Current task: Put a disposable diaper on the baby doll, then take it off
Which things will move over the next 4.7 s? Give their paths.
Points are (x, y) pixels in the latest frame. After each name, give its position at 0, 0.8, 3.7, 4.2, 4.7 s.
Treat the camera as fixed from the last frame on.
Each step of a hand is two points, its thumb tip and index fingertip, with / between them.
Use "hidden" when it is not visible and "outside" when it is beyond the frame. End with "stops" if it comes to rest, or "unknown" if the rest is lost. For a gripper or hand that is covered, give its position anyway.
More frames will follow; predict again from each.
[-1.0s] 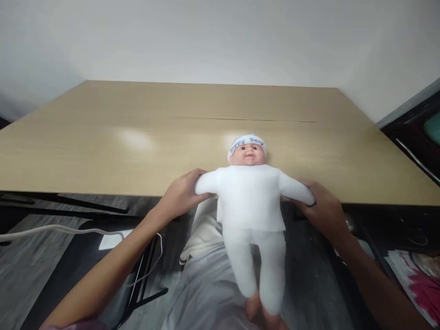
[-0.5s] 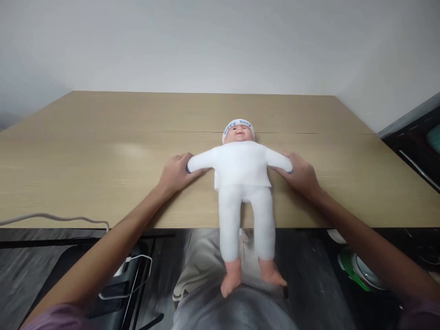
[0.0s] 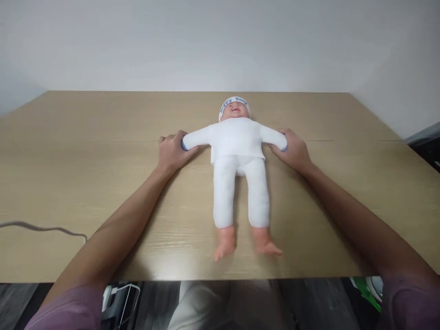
baby doll in white outfit: (238, 153) (235, 132) stops
left hand: (202, 147)/(188, 140) (199, 136)/(189, 126) (213, 241)/(211, 234) (218, 254)/(205, 238) (246, 283)/(243, 269)
right hand: (269, 145)/(275, 133) (265, 136)/(270, 124) (258, 266)/(261, 255) (256, 270)/(265, 263) (263, 276)/(267, 273)

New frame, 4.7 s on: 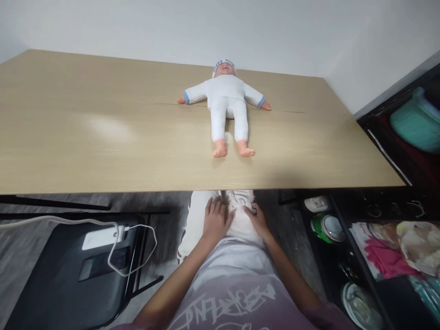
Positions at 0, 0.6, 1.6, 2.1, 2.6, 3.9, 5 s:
baby doll in white outfit: (227, 97) (227, 97) (227, 97) (227, 97) (227, 97) (229, 96) (222, 81)
white disposable diaper: (241, 213) (251, 235) (232, 198) (232, 191) (228, 182) (224, 143) (224, 133)
left hand: (232, 210)/(229, 205) (254, 272)/(242, 256) (231, 214)/(225, 211) (208, 198)/(203, 196) (218, 145)/(245, 144) (245, 67)/(244, 60) (243, 101)/(242, 91)
right hand: (244, 206)/(248, 209) (270, 250)/(263, 226) (242, 193)/(241, 183) (218, 185)/(217, 164) (218, 185)/(216, 165) (208, 121)/(207, 107) (233, 114)/(243, 85)

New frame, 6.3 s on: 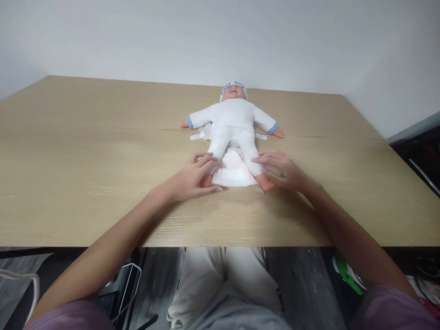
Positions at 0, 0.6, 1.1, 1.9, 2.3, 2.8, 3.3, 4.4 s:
white disposable diaper: (234, 167) (238, 144) (233, 129) (238, 150) (236, 158) (236, 160) (235, 161) (231, 162)
left hand: (221, 188)/(223, 169) (222, 131)/(218, 137) unknown
right hand: (264, 170)/(252, 163) (259, 138)/(257, 145) (244, 112)/(243, 117) (266, 151)/(267, 151) (263, 154)/(270, 156) (257, 134)/(262, 145) (252, 155)/(245, 137) (215, 145)/(219, 140)

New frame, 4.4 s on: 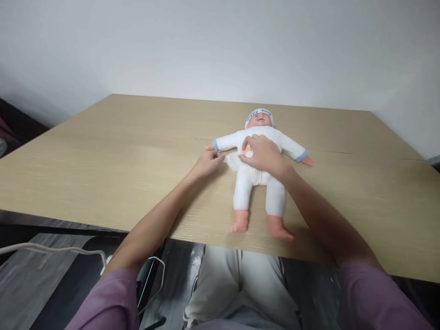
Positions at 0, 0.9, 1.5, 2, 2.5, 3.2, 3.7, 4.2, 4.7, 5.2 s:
white disposable diaper: (254, 171) (255, 167) (256, 166) stops
left hand: (225, 155)/(217, 162) (245, 146)/(242, 146) (244, 149)/(241, 149) (255, 180)/(242, 179) (253, 178)/(242, 180) (254, 178)/(247, 180) (254, 175)/(242, 166) (256, 173)/(254, 172) (253, 166)/(250, 169) (253, 166)/(249, 170)
right hand: (241, 155)/(244, 150) (250, 145)/(247, 132) (263, 152)/(256, 142) (265, 179)/(272, 185) (259, 189)/(261, 183) (261, 190)/(260, 182) (270, 177)/(277, 175) (266, 177)/(270, 184) (268, 175)/(271, 181) (269, 176)/(274, 183)

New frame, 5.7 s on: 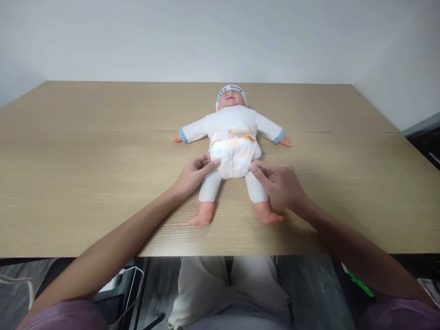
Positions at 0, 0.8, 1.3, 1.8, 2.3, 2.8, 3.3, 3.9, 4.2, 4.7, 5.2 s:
baby doll in white outfit: (232, 136) (232, 136) (232, 136) (232, 136) (232, 136) (232, 136) (232, 139) (231, 143) (278, 234) outside outside
white disposable diaper: (233, 156) (233, 155) (232, 155) (231, 154) (232, 155) (233, 155) (233, 155) (232, 161) (299, 271) outside outside
left hand: (220, 161)/(217, 166) (221, 162)/(219, 167) (220, 162)/(218, 167) (221, 162)/(217, 168) (221, 162)/(219, 165) (217, 162)/(214, 163) (206, 137)/(199, 122) (213, 139)/(201, 131) (210, 234)/(188, 216) outside outside
right hand: (252, 167)/(249, 172) (246, 131)/(257, 141) (259, 125)/(266, 138) (249, 131)/(250, 138) (253, 155)/(246, 139) (270, 144)/(266, 132) (262, 135)/(265, 122) (257, 139)/(261, 135) (285, 190)/(282, 176) (268, 299)/(253, 277) outside/(279, 319)

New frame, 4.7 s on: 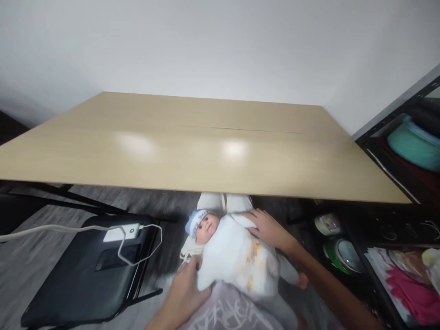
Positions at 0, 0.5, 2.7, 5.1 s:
baby doll in white outfit: (241, 257) (243, 260) (239, 267) (236, 263)
white disposable diaper: (261, 269) (264, 268) hidden (243, 202)
left hand: (205, 286)/(202, 276) (248, 263)/(249, 249) (279, 286)/(284, 269) (272, 298)/(276, 279)
right hand: (249, 227)/(240, 216) (258, 238)/(255, 237) unknown

